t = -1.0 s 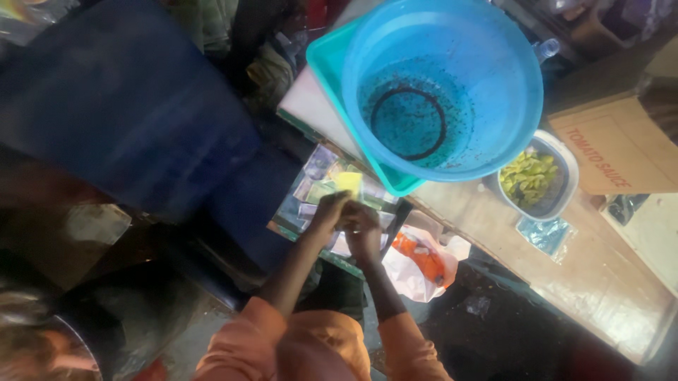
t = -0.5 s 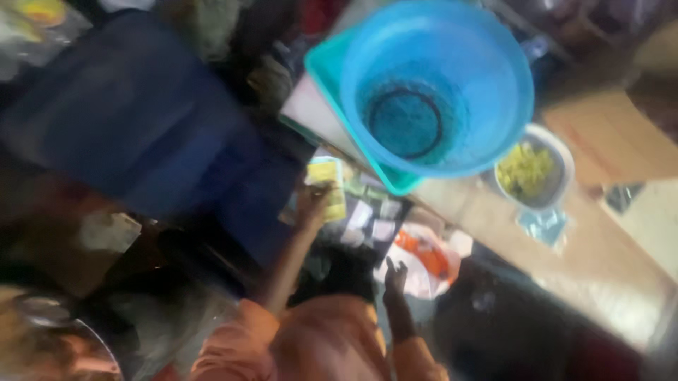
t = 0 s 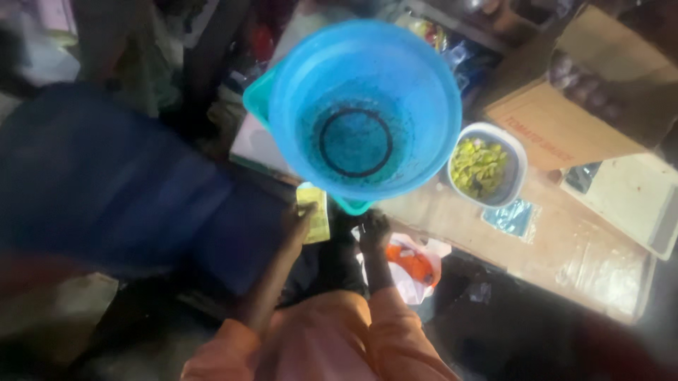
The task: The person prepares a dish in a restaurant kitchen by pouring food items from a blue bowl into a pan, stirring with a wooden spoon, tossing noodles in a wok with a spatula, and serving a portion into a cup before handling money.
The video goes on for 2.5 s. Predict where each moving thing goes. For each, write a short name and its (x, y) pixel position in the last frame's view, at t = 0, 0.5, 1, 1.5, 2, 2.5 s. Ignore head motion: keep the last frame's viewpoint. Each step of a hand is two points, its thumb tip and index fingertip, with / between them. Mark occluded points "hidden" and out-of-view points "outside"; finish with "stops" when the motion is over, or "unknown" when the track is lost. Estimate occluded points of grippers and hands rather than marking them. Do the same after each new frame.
yellow banknote: (312, 213) (338, 244) (373, 290) outside outside outside
left hand: (318, 207)/(313, 205) (344, 237)/(339, 229) (374, 290)/(378, 286) outside outside outside
right hand: (387, 218)/(379, 218) (354, 236)/(359, 220) (381, 299)/(387, 299) outside outside outside

